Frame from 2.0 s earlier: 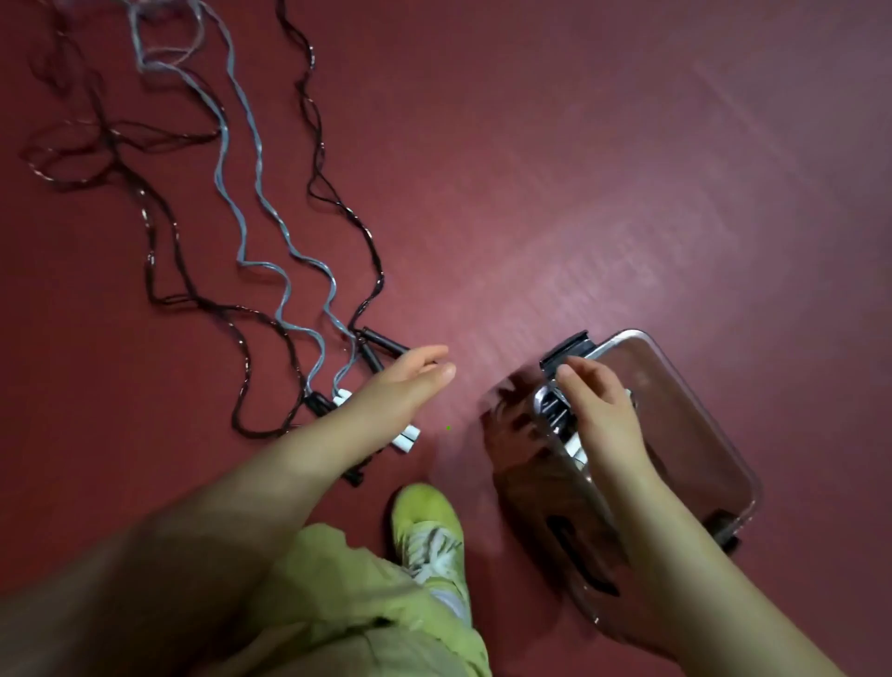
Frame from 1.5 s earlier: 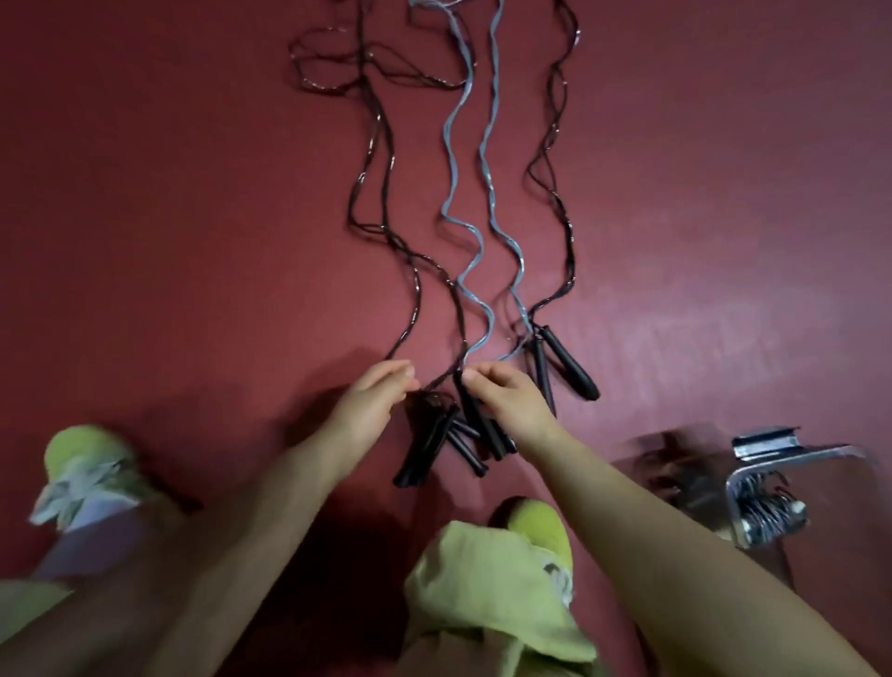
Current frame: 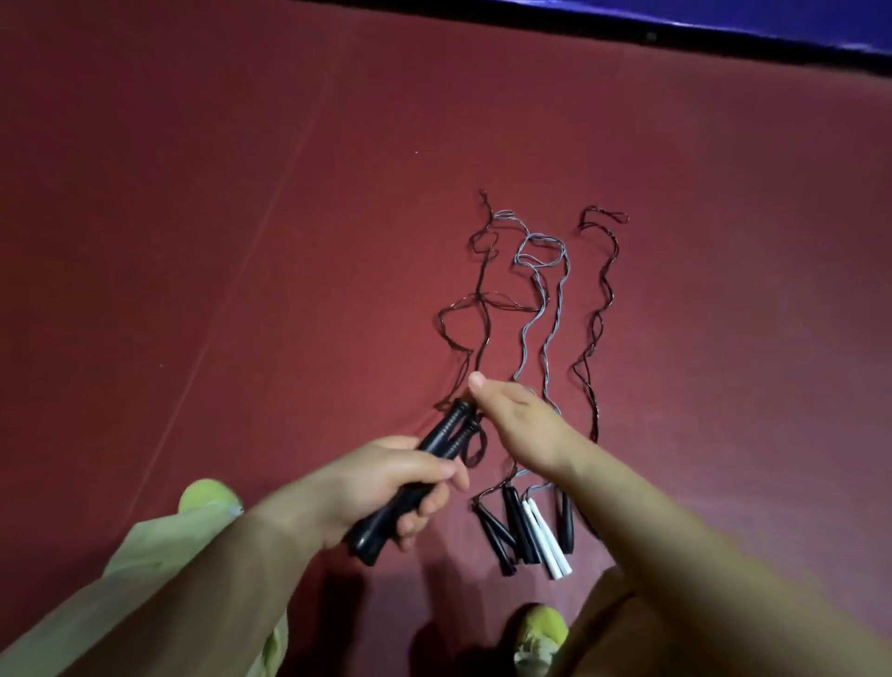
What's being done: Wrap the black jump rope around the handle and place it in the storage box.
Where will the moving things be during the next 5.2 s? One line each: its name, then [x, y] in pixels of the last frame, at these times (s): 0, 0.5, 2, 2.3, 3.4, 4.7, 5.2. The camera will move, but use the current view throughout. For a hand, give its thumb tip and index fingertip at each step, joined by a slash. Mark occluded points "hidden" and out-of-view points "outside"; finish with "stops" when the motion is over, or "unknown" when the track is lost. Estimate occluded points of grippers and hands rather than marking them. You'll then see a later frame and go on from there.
black jump rope: [433, 454] [406, 430] [418, 438] [413, 433] [427, 470] [398, 429] [463, 528]
left hand: [457, 476]/[468, 484] [407, 400]/[426, 408] [387, 406]/[414, 419] [412, 396]/[420, 406] [427, 450]/[429, 457] [402, 386]/[411, 386] [476, 500]/[453, 513]
right hand: [457, 366]/[468, 421] [450, 344]/[419, 413] [420, 377]/[398, 367] [424, 376]/[437, 406] [440, 408]/[448, 422] [429, 411]/[424, 421] [436, 452]/[453, 438]

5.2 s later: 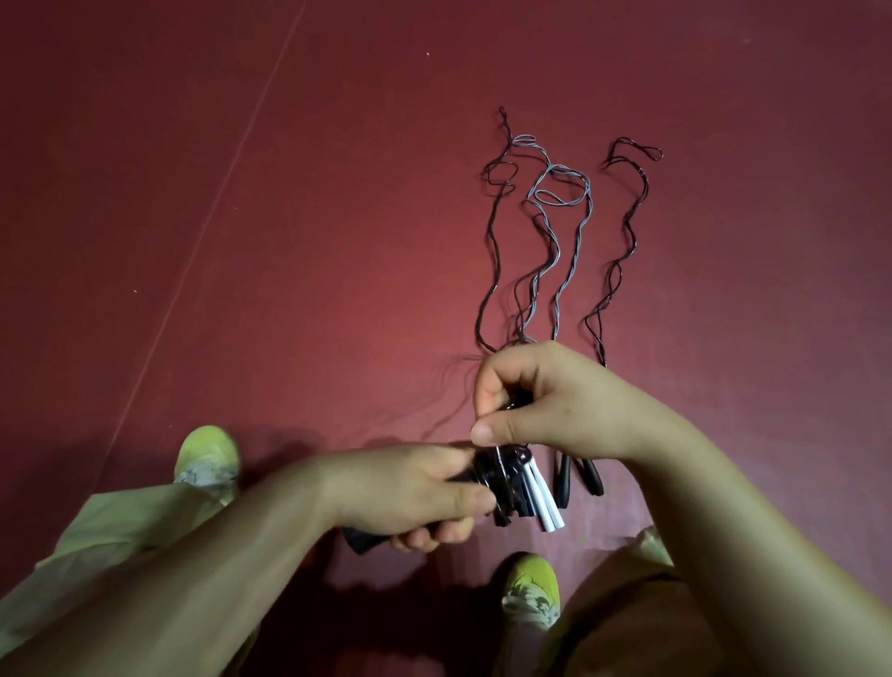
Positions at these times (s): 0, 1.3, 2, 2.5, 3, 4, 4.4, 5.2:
black jump rope: [463, 483] [438, 373] [446, 384] [433, 386] [426, 374] [447, 376] [441, 371] [456, 378]
left hand: [501, 494]/[473, 507] [445, 392]/[425, 420] unknown
right hand: [459, 441]/[482, 427] [463, 344]/[438, 384] [463, 346]/[432, 354] [447, 362]/[431, 385] [442, 361]/[433, 418] [474, 330]/[451, 375] [472, 340]/[436, 389] [468, 358]/[457, 394]

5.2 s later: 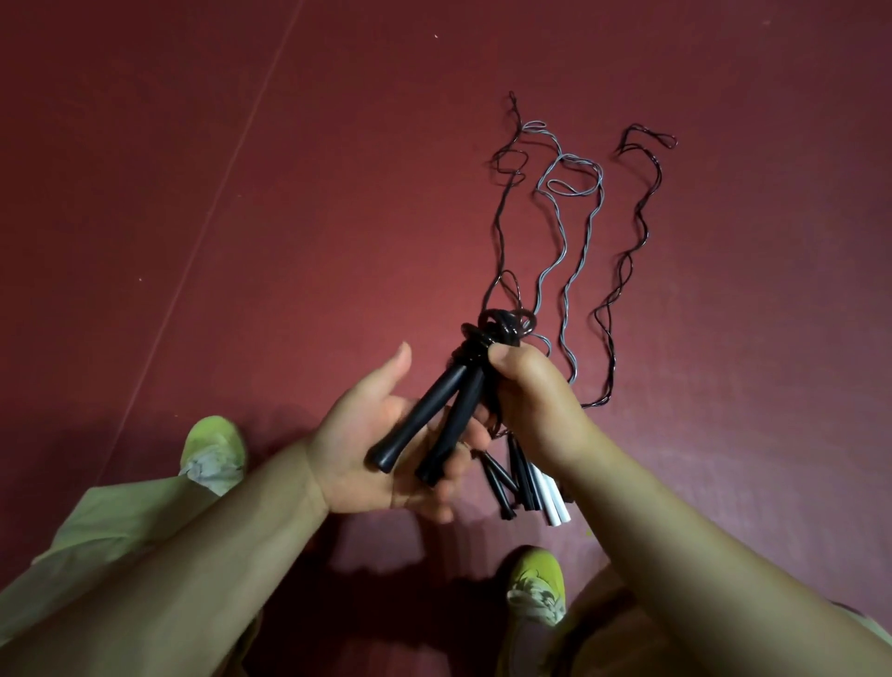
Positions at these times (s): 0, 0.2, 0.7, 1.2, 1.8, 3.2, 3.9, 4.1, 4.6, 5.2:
black jump rope: [467, 374] [456, 364] [446, 364] [443, 368] [460, 368] [462, 370] [442, 360] [442, 356] [447, 370] [471, 391]
left hand: [416, 340]/[485, 445] [416, 340]/[459, 428] [416, 353]/[430, 415] [428, 378]/[407, 393] [423, 349]/[463, 451] [458, 391]/[454, 424] [411, 347]/[424, 410] [413, 343]/[423, 401] [447, 389]/[412, 393] [466, 388]/[470, 445]
right hand: [480, 354]/[467, 390] [461, 342]/[456, 380] [456, 359]/[465, 403] [452, 348]/[442, 413] [473, 348]/[456, 398] [468, 366]/[475, 390] [462, 359]/[468, 396] [461, 357]/[468, 395] [448, 359]/[439, 384] [469, 359]/[458, 388]

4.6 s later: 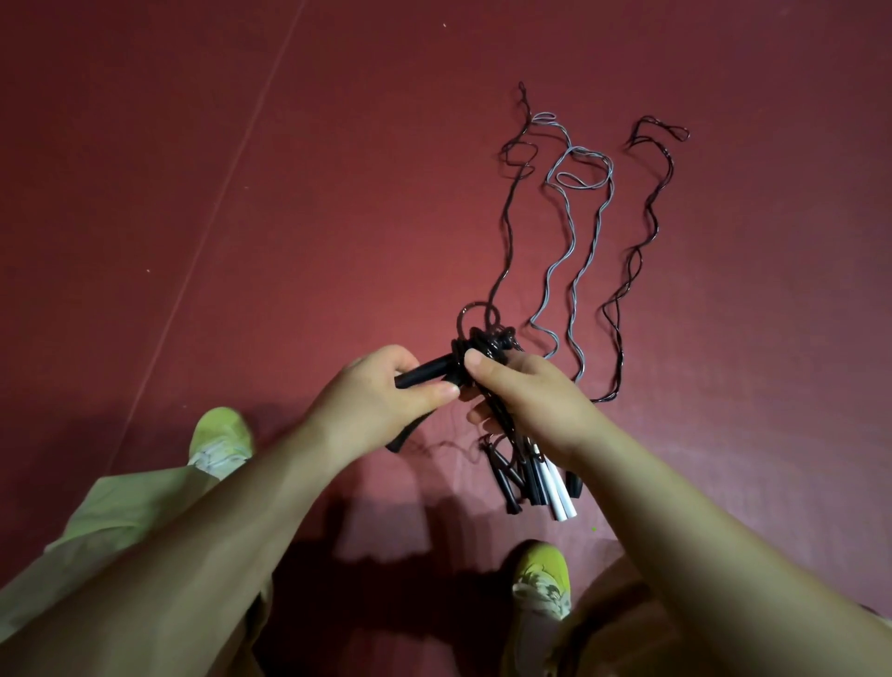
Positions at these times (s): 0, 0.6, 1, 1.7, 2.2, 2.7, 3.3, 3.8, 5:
black jump rope: [459, 363] [483, 384] [468, 364] [458, 359] [460, 347] [457, 355] [463, 371] [457, 350] [470, 368]
left hand: [458, 382]/[422, 386] [478, 381]/[482, 439] [455, 360]/[459, 422] [446, 373]/[407, 395] [435, 320]/[449, 404] [451, 366]/[437, 408] [467, 406]/[426, 407] [441, 354]/[467, 394] [464, 379]/[445, 408]
right hand: [460, 352]/[450, 378] [483, 352]/[469, 381] [484, 327]/[474, 384] [531, 294]/[442, 379] [443, 372]/[465, 375] [462, 404]/[473, 400] [464, 348]/[455, 402] [478, 336]/[459, 374] [461, 351]/[463, 407]

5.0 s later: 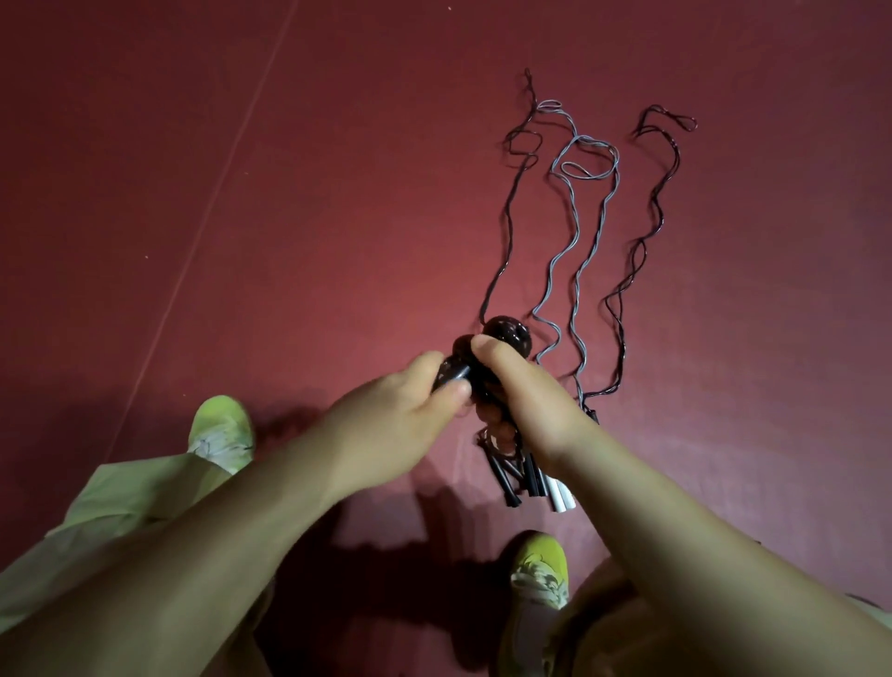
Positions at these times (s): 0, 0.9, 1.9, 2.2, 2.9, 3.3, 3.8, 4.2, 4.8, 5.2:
black jump rope: [475, 359] [470, 334] [466, 356] [467, 366] [476, 349] [467, 349] [471, 373] [505, 334] [491, 336] [475, 339]
left hand: [469, 369]/[448, 399] [446, 338]/[449, 395] [456, 369]/[414, 382] [465, 383]/[428, 394] [454, 349]/[460, 409] [449, 365]/[418, 402] [466, 407]/[419, 406] [457, 336]/[492, 402] [467, 353]/[476, 397] [460, 371]/[457, 387]
right hand: [466, 341]/[467, 398] [464, 328]/[465, 379] [491, 327]/[478, 333] [486, 337]/[467, 363] [496, 320]/[470, 334] [486, 350]/[474, 394] [459, 337]/[444, 389] [511, 323]/[477, 340] [484, 316]/[461, 363] [485, 320]/[474, 387]

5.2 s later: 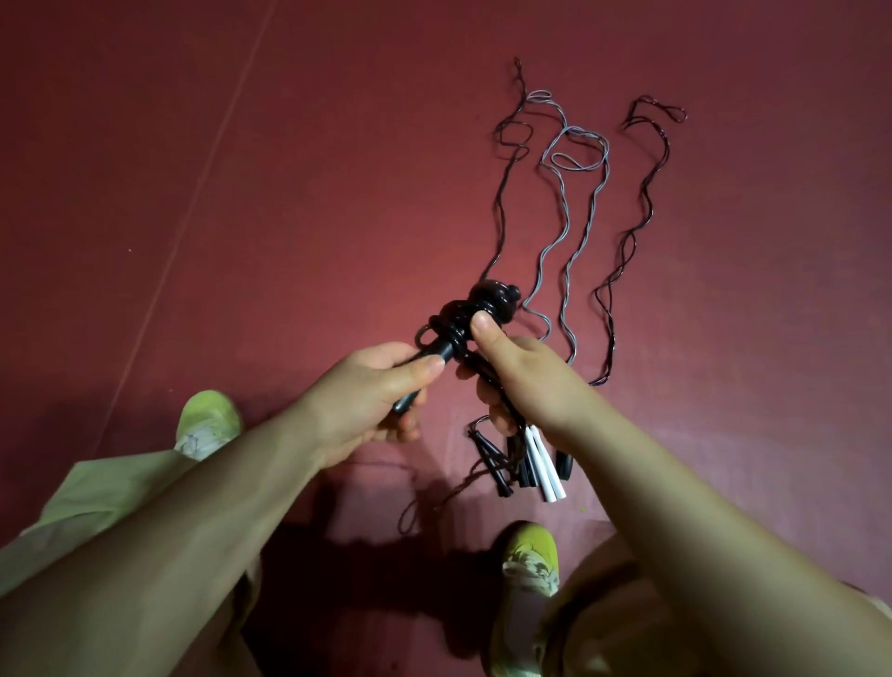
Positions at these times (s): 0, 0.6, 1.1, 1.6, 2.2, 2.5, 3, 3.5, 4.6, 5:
black jump rope: [460, 329] [469, 329] [463, 325] [454, 329] [469, 349] [485, 326] [458, 339] [462, 347] [457, 357] [439, 345]
left hand: [446, 361]/[442, 378] [475, 390]/[471, 398] [431, 329]/[451, 398] [432, 340]/[416, 386] [453, 385]/[445, 399] [428, 334]/[494, 407] [428, 351]/[451, 404] [427, 356]/[405, 387] [461, 402]/[445, 440] [460, 386]/[437, 412]
right hand: [470, 309]/[460, 378] [463, 309]/[479, 358] [465, 317]/[454, 377] [456, 330]/[438, 378] [461, 330]/[463, 369] [489, 322]/[478, 362] [477, 323]/[471, 397] [449, 337]/[446, 379] [471, 373]/[460, 385] [449, 350]/[467, 400]

